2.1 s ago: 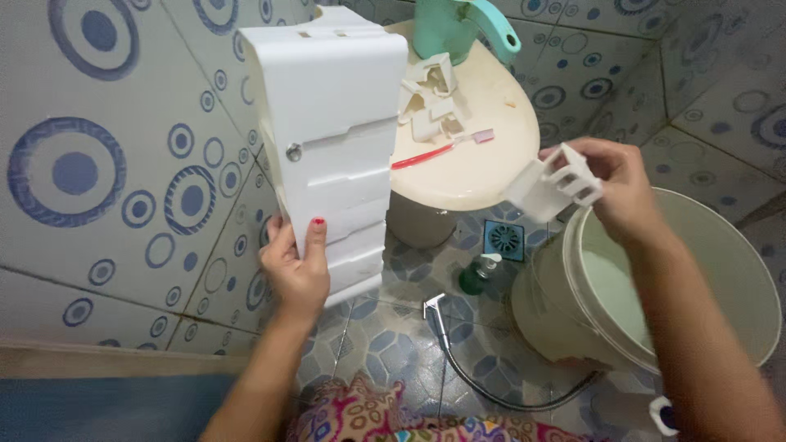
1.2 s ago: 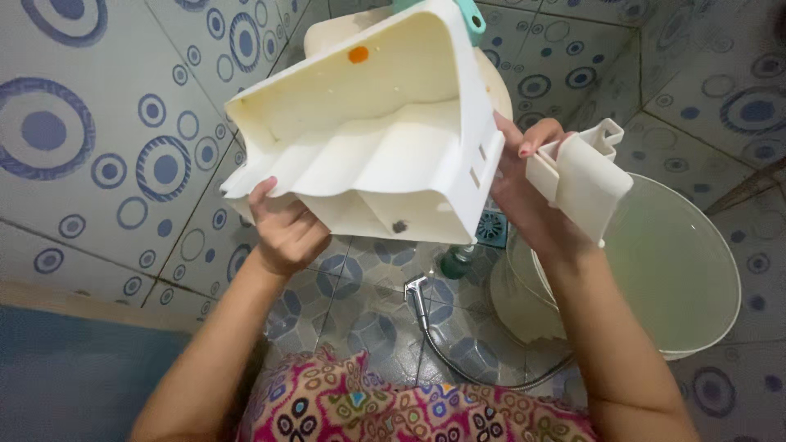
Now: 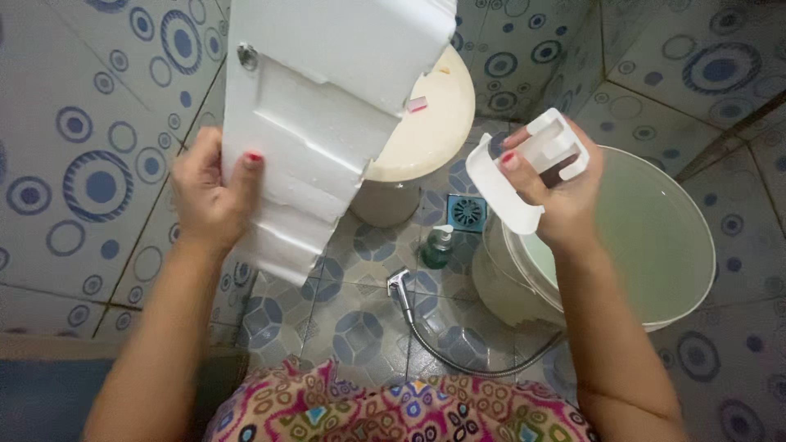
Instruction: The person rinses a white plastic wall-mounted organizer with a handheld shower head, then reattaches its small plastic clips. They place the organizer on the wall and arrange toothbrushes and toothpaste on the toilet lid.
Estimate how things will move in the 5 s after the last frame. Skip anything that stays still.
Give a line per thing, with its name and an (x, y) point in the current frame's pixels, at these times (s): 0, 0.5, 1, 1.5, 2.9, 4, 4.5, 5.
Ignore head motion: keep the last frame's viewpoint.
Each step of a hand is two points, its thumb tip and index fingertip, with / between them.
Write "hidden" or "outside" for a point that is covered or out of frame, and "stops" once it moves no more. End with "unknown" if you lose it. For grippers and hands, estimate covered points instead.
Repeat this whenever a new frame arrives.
white plastic wall organizer: (322, 117) (325, 133) (332, 145) (357, 141) (358, 180) (364, 198) (367, 205) (368, 205)
small white plastic clip: (528, 168) (478, 197) (452, 210) (506, 164) (530, 129) (506, 142) (512, 141) (506, 145)
left hand: (261, 150)/(248, 160) (253, 136)/(232, 150) (261, 141)/(241, 155) (270, 140)/(250, 153) (366, 109)/(345, 128) (363, 138)/(347, 158) (363, 148)/(341, 165) (367, 145)/(349, 165)
right hand: (506, 155)/(515, 145) (477, 180)/(484, 159) (485, 217)/(471, 211) (512, 200)/(551, 181) (521, 138)/(529, 107) (488, 145)/(502, 122) (498, 136)/(506, 121) (489, 140)/(495, 128)

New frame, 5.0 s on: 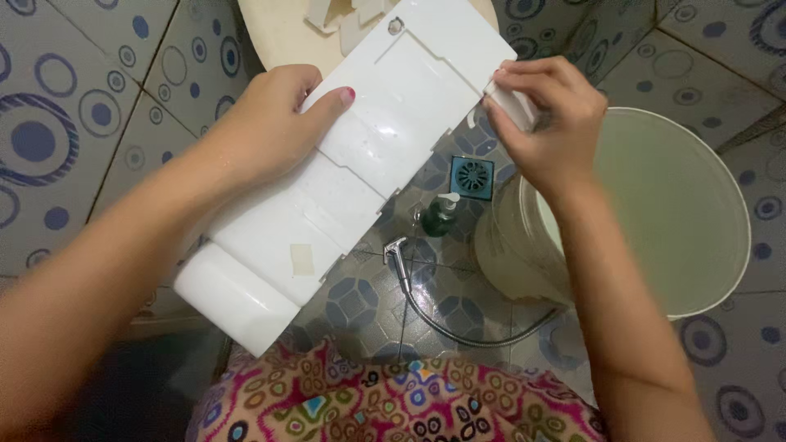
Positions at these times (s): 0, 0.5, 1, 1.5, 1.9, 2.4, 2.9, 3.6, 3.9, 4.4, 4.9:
white plastic wall organizer: (349, 169) (326, 157) (146, 122) (165, 129) (172, 128) (243, 149) (267, 160) (283, 178) (302, 171) (308, 179) (323, 196)
small white plastic clip: (513, 104) (494, 74) outside outside outside outside (405, 2) (414, 14) (436, 12) (436, 29) (446, 47)
small white plastic clip: hidden hidden (364, 0) (376, 1) outside (371, 97) (383, 109) (382, 107) (408, 96) (413, 104) (447, 113)
left hand: (347, 96)/(326, 120) (308, 82)/(312, 111) (43, 78)/(86, 106) (72, 99)/(104, 124) (73, 99)/(109, 127) (205, 141)/(191, 142) (231, 140)/(216, 140) (239, 143)/(243, 142) (260, 124)/(264, 134) (272, 126)/(277, 139) (290, 144)/(290, 152)
right hand: (494, 96)/(502, 81) (503, 94)/(502, 46) outside outside outside (366, 118)/(376, 61) (369, 128)/(389, 73) (363, 121)/(368, 62) (387, 107)/(404, 80) (391, 116)/(402, 84) (432, 109)/(437, 80)

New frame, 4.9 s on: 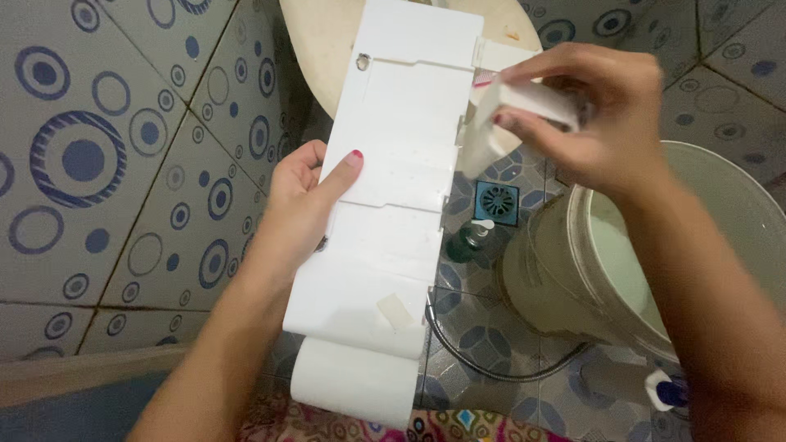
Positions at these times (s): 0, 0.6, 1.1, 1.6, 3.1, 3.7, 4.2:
white plastic wall organizer: (387, 203) (402, 209) (405, 212) (391, 195) (240, 104) (264, 108) (342, 140)
small white plastic clip: (506, 56) (522, 77) (525, 83) (507, 55) outside outside outside
small white plastic clip: (526, 113) (513, 146) (511, 151) (494, 137) outside outside (450, 41)
small white plastic clip: hidden hidden hidden hidden outside (507, 35) (542, 225)
left hand: (357, 155)/(354, 163) (374, 166)/(370, 174) (375, 169)/(374, 182) (357, 158)/(357, 168) (160, 82)/(188, 90) (182, 80)/(204, 76) (291, 90)/(307, 108)
right hand: (499, 112)/(504, 86) (487, 154)/(501, 129) (483, 157)/(504, 137) (485, 159)/(476, 133) outside (538, 46)/outside (565, 224)/(551, 202)

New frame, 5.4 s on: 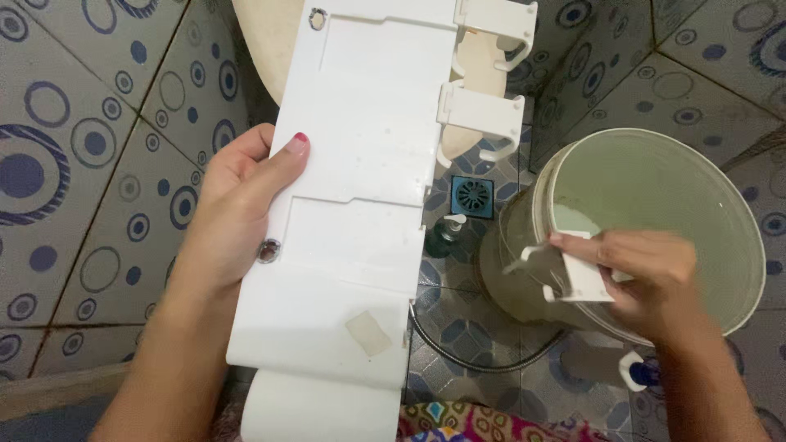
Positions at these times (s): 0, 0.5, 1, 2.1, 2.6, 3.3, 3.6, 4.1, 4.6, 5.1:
white plastic wall organizer: (350, 190) (355, 198) (402, 212) (418, 218) (398, 203) (384, 200) (297, 154) (183, 109) (216, 124) (306, 93)
small white plastic clip: (496, 20) (488, 40) (521, 81) (523, 87) (483, 70) (468, 55) hidden hidden hidden hidden
small white plastic clip: (481, 113) (476, 123) (511, 157) (516, 158) (487, 137) (472, 120) (460, 22) outside outside outside
small white plastic clip: (571, 270) (519, 268) (537, 253) (520, 241) (497, 216) (483, 201) (460, 190) (342, 104) (357, 128) (428, 73)
small white plastic clip: hidden hidden hidden hidden hidden hidden hidden outside outside (588, 126)
left hand: (300, 141)/(307, 153) (309, 151)/(314, 167) (363, 177)/(369, 183) (373, 183)/(387, 186) (350, 169)/(371, 165) (328, 161)/(352, 156) (204, 151)/(233, 146) (71, 115)/(114, 113) (113, 123)/(154, 115) (205, 74)/(245, 63)
right hand: (563, 263)/(558, 241) (559, 267)/(528, 262) (543, 263)/(543, 237) (506, 251)/(504, 231) (479, 226)/(483, 213) (450, 252)/(448, 196) (680, 223)/(638, 122) outside outside (598, 100)/(632, 27)

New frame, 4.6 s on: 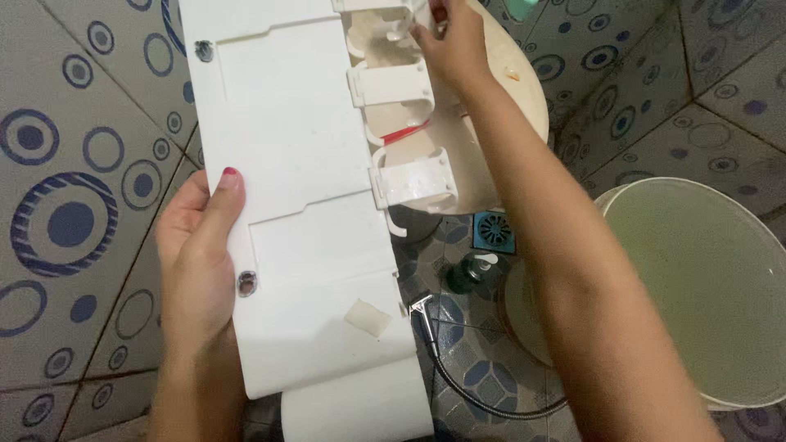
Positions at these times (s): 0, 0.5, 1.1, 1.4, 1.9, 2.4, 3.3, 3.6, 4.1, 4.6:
white plastic wall organizer: (301, 178) (375, 154) (404, 141) (408, 147) (410, 147) (408, 159) (274, 157) (248, 171) (254, 129) hidden
small white plastic clip: (391, 86) (450, 57) (485, 55) (489, 58) (497, 55) (509, 43) (399, 31) (361, 71) (389, 80) hidden
small white plastic clip: (413, 182) (473, 138) (498, 125) (503, 127) (506, 128) (519, 119) (413, 161) (377, 185) (398, 185) hidden
small white plastic clip: (411, 18) (614, 141) (546, 219) (540, 210) (517, 223) (540, 229) (430, 267) (401, 282) (419, 275) hidden
left hand: (230, 176)/(255, 171) (304, 140)/(328, 132) (349, 111)/(364, 113) (350, 116)/(365, 118) (355, 117)/(372, 127) (345, 116)/(368, 124) (199, 165)/(215, 159) (182, 187)/(195, 184) (196, 176)/(193, 168) unknown
right hand: (413, 27)/(429, 8) (617, 158)/(637, 105) (535, 235)/(523, 190) (525, 233)/(515, 185) (494, 256)/(481, 210) (537, 288)/(497, 235) (613, 266)/(620, 219) (562, 233)/(561, 192) (687, 106)/(674, 50) unknown

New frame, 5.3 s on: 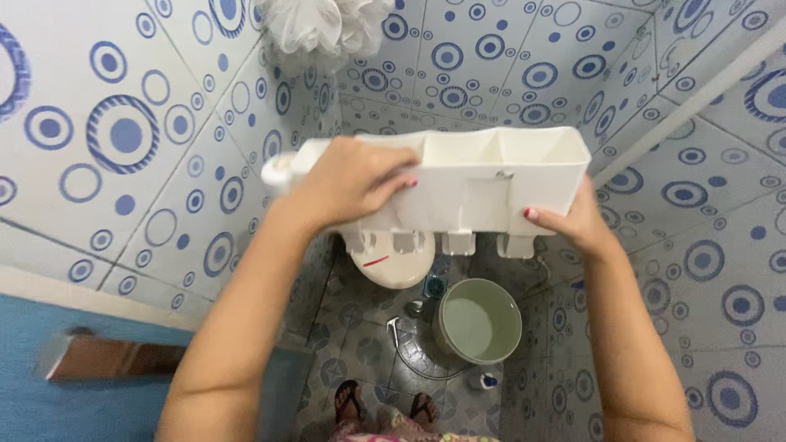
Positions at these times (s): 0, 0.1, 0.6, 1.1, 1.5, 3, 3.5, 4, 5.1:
white plastic wall organizer: (436, 184) (443, 180) (376, 148) (295, 73) (284, 73) outside outside outside outside
small white plastic clip: (516, 246) (512, 257) (415, 262) hidden hidden hidden hidden hidden hidden
small white plastic clip: (458, 243) (450, 245) (363, 222) hidden hidden hidden hidden hidden hidden
left hand: (412, 182)/(412, 165) (404, 173)/(405, 156) (280, 126)/(196, 85) (385, 225)/(263, 120) (250, 166)/(301, 139) outside unknown
right hand: (530, 212)/(537, 149) (531, 217)/(549, 152) (446, 221)/(510, 160) (314, 180)/(390, 114) (296, 211)/(322, 144) outside outside outside outside

